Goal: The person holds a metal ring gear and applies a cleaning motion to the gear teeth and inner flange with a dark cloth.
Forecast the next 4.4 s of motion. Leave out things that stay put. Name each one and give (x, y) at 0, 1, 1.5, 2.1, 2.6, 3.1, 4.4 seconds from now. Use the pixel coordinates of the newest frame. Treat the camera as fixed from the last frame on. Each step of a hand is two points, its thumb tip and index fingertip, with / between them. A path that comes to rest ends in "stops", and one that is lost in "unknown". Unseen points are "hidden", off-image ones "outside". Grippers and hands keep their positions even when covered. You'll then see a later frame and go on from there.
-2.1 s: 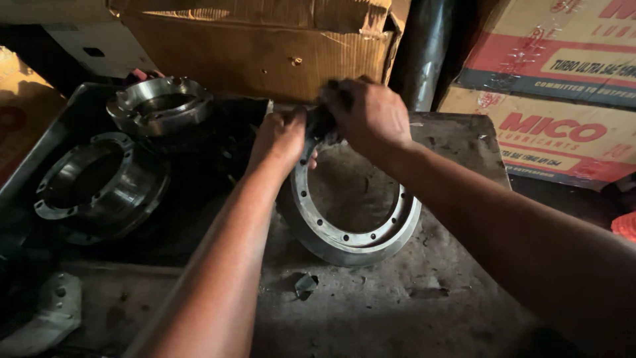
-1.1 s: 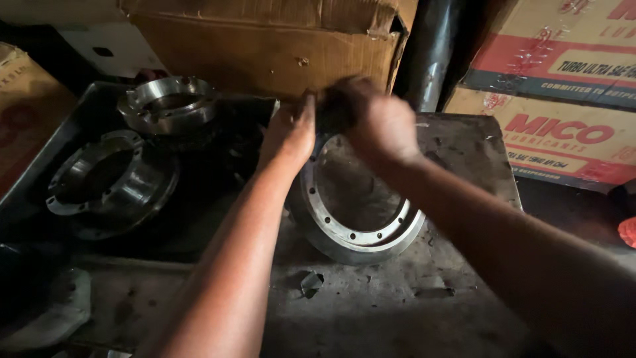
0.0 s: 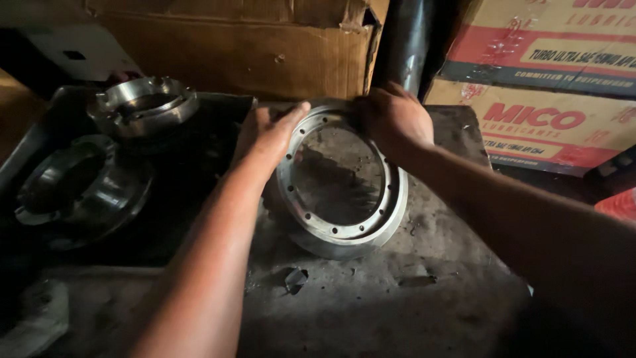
metal ring gear: (338, 179) (322, 186) (319, 185) (320, 184) (319, 191) (326, 181) (330, 187)
dark cloth: (370, 114) (296, 99) (300, 93) (290, 109) (285, 110) (343, 105) (302, 103)
left hand: (304, 110)/(286, 109) (271, 83)/(251, 103) (272, 67)/(270, 104) (270, 68)/(266, 101) (273, 67)/(267, 91) (275, 62)/(269, 73) (282, 69)/(280, 91)
right hand: (355, 104)/(359, 106) (283, 105)/(290, 87) (312, 116)/(299, 93) (291, 128)/(291, 103) (291, 134)/(287, 109) (332, 104)/(333, 99) (307, 124)/(307, 107)

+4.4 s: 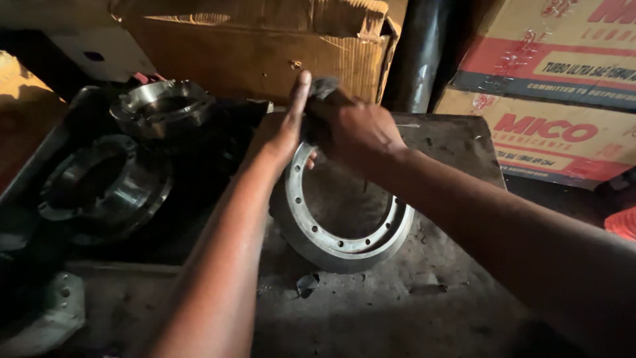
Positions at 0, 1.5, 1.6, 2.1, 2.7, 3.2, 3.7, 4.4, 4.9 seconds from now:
metal ring gear: (345, 193) (349, 176) (360, 178) (345, 175) (342, 173) (342, 169) (347, 170) (347, 187) (341, 198)
dark cloth: (320, 109) (390, 129) (392, 115) (349, 95) (381, 118) (386, 125) (405, 149) (339, 107) (381, 153)
left hand: (304, 77)/(298, 97) (318, 102)/(317, 126) (322, 105)/(319, 122) (321, 92)/(297, 97) (315, 100)/(292, 118) (314, 96)/(290, 104) (305, 89)/(283, 110) (321, 101)/(297, 105) (310, 116)/(279, 129)
right hand: (325, 130)/(324, 114) (386, 127)/(382, 115) (380, 117)/(376, 93) (348, 111)/(344, 73) (365, 120)/(368, 103) (378, 122)/(385, 113) (407, 141)/(411, 132) (350, 121)/(338, 86) (370, 142)/(376, 143)

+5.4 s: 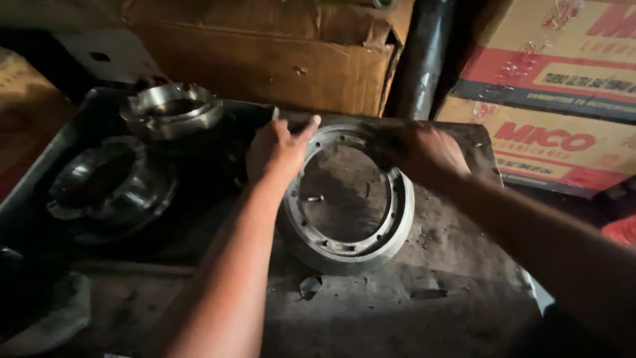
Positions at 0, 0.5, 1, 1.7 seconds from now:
dark cloth: (390, 147) (406, 203) (363, 206) (340, 246)
left hand: (319, 122)/(292, 132) (322, 120)/(298, 138) (325, 116)/(304, 122) (326, 108)/(304, 117)
right hand: (377, 146)/(380, 129) (401, 201)/(408, 200) (360, 213)/(360, 209) (334, 272)/(318, 232)

